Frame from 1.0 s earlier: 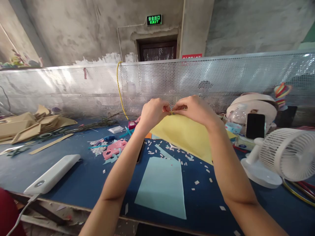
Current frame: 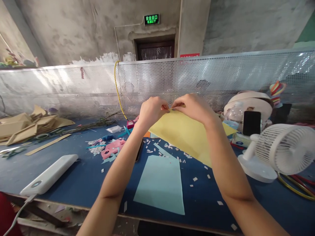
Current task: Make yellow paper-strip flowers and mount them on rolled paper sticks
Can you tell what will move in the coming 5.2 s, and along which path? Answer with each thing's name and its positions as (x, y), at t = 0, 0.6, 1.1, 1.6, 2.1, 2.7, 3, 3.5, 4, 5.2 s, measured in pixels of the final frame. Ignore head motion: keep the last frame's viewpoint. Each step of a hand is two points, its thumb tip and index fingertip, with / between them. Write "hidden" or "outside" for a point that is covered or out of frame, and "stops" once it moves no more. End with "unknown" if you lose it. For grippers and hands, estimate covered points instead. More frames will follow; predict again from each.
yellow paper sheet / rolled stick: (187, 133) (183, 131) (185, 132) (183, 130) (181, 125) (184, 126) (184, 121) (185, 124) (184, 124) (183, 121)

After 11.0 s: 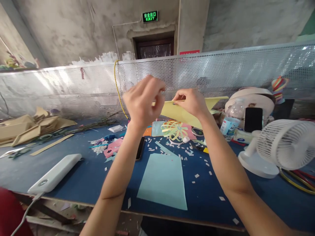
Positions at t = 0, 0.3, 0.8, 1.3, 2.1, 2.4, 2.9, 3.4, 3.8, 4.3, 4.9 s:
yellow paper sheet / rolled stick: (181, 111) (181, 113) (177, 117) (176, 116) (176, 114) (174, 114) (173, 112) (172, 110) (172, 109) (169, 106) (167, 105)
left hand: (162, 93)/(168, 92) (166, 103)/(168, 105) (162, 106)/(164, 107) (162, 106)/(165, 108) (164, 105)/(167, 106) (161, 103)/(164, 105) (163, 104)/(166, 106) (163, 103)/(166, 106) (165, 103)/(168, 105) (165, 103)/(167, 106) (162, 104)/(166, 106)
right hand: (175, 102)/(174, 103) (174, 104)/(174, 103) (170, 109)/(169, 109) (170, 107)/(170, 108) stops

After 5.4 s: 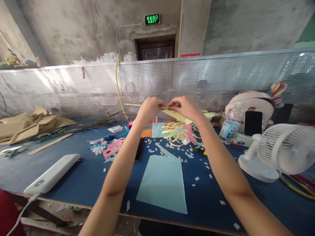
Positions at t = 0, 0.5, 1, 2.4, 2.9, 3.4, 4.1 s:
yellow paper sheet / rolled stick: (167, 108) (167, 105) (166, 105) (156, 101) (165, 58) (175, 105) (192, 117)
left hand: (162, 106)/(166, 109) (164, 105)/(167, 107) (165, 105)/(167, 106) (161, 101)/(162, 102) (162, 99)/(164, 100) (180, 137)/(185, 126) (168, 117)/(169, 119)
right hand: (169, 108)/(169, 109) (170, 106)/(169, 106) (170, 106)/(171, 106) (170, 104)/(171, 109) (187, 88)/(183, 89) (209, 123)/(202, 122) (217, 138)/(211, 136)

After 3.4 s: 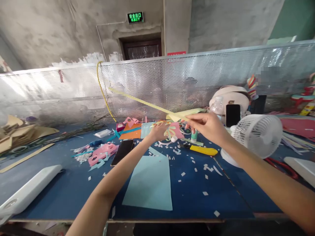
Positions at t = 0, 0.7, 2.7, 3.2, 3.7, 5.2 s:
yellow paper sheet / rolled stick: (154, 106) (174, 116) (167, 139) (169, 134) stops
yellow paper-strip flower: (165, 131) (154, 129) (146, 122) (151, 122) (154, 123) (145, 117)
left hand: (167, 136)/(171, 125) (152, 118)/(153, 120) (142, 112)/(147, 117) (147, 117)/(149, 117) (150, 120)/(152, 120) (141, 112)/(144, 114)
right hand: (186, 122)/(181, 120) (197, 135)/(192, 133) (193, 148)/(189, 145) (195, 146)/(192, 143) stops

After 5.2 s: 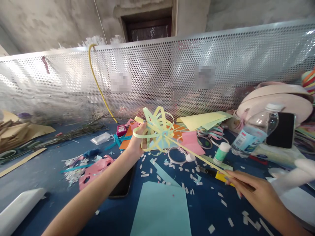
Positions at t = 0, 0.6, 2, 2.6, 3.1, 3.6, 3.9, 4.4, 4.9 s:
yellow paper sheet / rolled stick: (186, 149) (184, 144) (197, 155) (179, 152) (169, 148) (169, 149) (168, 152) (168, 152) (173, 147)
yellow paper-strip flower: (155, 130) (159, 129) (184, 144) (176, 148) (167, 146) (168, 146) (168, 147) (166, 145) (170, 140)
left hand: (148, 122)/(152, 123) (154, 124)/(155, 119) (171, 139)/(178, 129) (164, 138)/(173, 124) (160, 135)/(169, 124) (161, 136)/(169, 124) (161, 135)/(169, 124) (159, 134)/(170, 126) (153, 132)/(160, 117)
right hand: (230, 178)/(223, 172) (231, 177)/(224, 171) (225, 180)/(217, 178) (192, 173)/(188, 173) (178, 166)/(176, 167) (178, 167)/(172, 167) (178, 169)/(172, 169) (177, 168)/(170, 168) (179, 159)/(178, 161)

